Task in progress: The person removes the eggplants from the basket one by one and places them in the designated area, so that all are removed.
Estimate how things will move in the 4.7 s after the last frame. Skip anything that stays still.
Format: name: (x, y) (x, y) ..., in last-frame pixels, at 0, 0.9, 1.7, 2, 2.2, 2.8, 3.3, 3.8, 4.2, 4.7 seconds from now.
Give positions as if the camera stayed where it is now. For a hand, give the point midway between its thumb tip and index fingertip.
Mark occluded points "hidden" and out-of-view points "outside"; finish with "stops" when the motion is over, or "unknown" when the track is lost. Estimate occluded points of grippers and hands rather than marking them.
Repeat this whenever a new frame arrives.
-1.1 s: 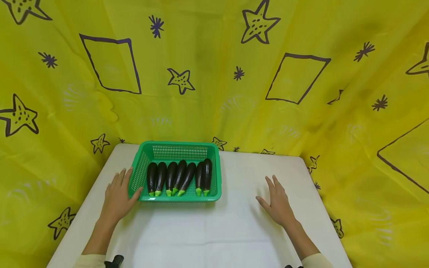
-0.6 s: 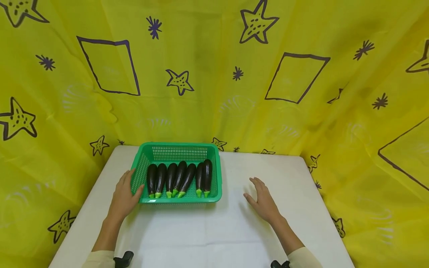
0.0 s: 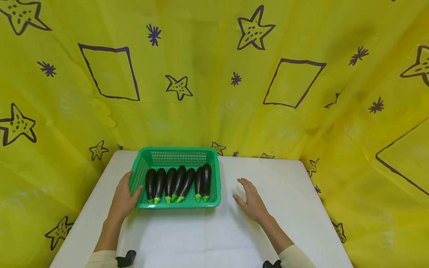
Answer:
right hand: (239, 188) (218, 179) (207, 170) (206, 171) (205, 173) (204, 175) (202, 175) stops

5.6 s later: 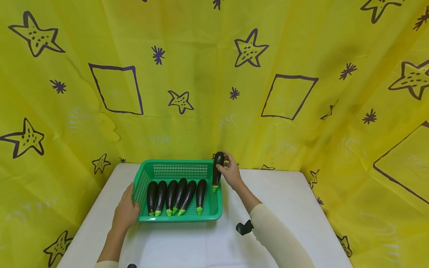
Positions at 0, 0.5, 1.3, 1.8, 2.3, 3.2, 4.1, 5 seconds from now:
dark purple eggplant: (217, 170) (229, 169) (233, 178) (234, 185) (234, 188) (234, 184) stops
right hand: (223, 158) (234, 156) (237, 167) (238, 174) (237, 176) (240, 173) (218, 165) (200, 176)

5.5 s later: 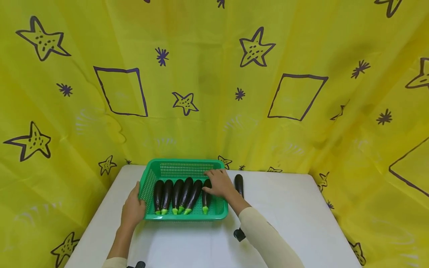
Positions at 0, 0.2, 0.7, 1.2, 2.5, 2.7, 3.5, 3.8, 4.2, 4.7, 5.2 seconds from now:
dark purple eggplant: (206, 196) (206, 196) (206, 196) (207, 197) (204, 195) (204, 195) (205, 187) (207, 182) (209, 175) (219, 171) (229, 170)
right hand: (206, 181) (207, 181) (206, 182) (206, 186) (205, 183) (204, 184) (206, 176) (209, 170) (215, 163) (225, 157) (236, 156)

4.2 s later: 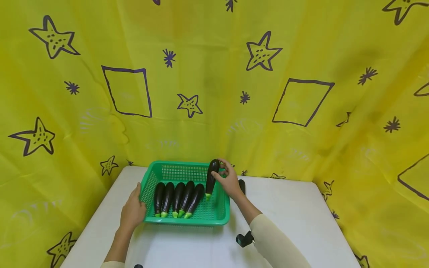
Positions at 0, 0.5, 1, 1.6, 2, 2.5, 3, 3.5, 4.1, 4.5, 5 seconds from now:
dark purple eggplant: (212, 178) (222, 174) (232, 174) (245, 181) (247, 185) (250, 190) (251, 194) stops
right hand: (218, 166) (228, 160) (240, 160) (251, 168) (253, 172) (257, 178) (258, 183) (258, 186) (256, 185) (257, 186) (254, 178)

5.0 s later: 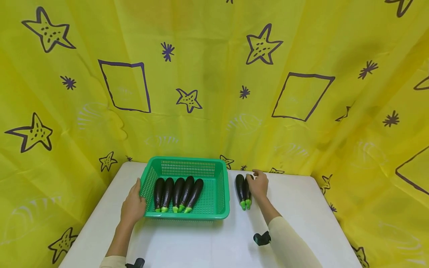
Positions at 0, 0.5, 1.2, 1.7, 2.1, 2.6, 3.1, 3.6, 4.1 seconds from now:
right hand: (253, 173) (241, 169) (222, 169) (210, 173) (202, 174) (202, 178) (201, 183) stops

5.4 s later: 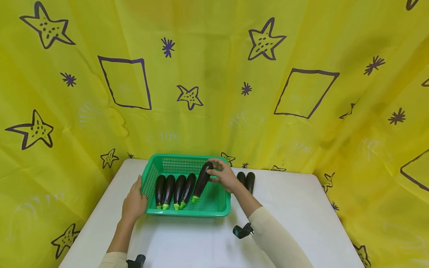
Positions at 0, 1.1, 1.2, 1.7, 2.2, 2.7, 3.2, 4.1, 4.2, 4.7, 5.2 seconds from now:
dark purple eggplant: (202, 181) (233, 171) (238, 172) (245, 176) (252, 180) (258, 184) (258, 190) stops
right hand: (211, 166) (243, 157) (246, 157) (252, 160) (259, 165) (264, 170) (265, 177) (267, 180) (267, 180) (265, 179) (265, 175)

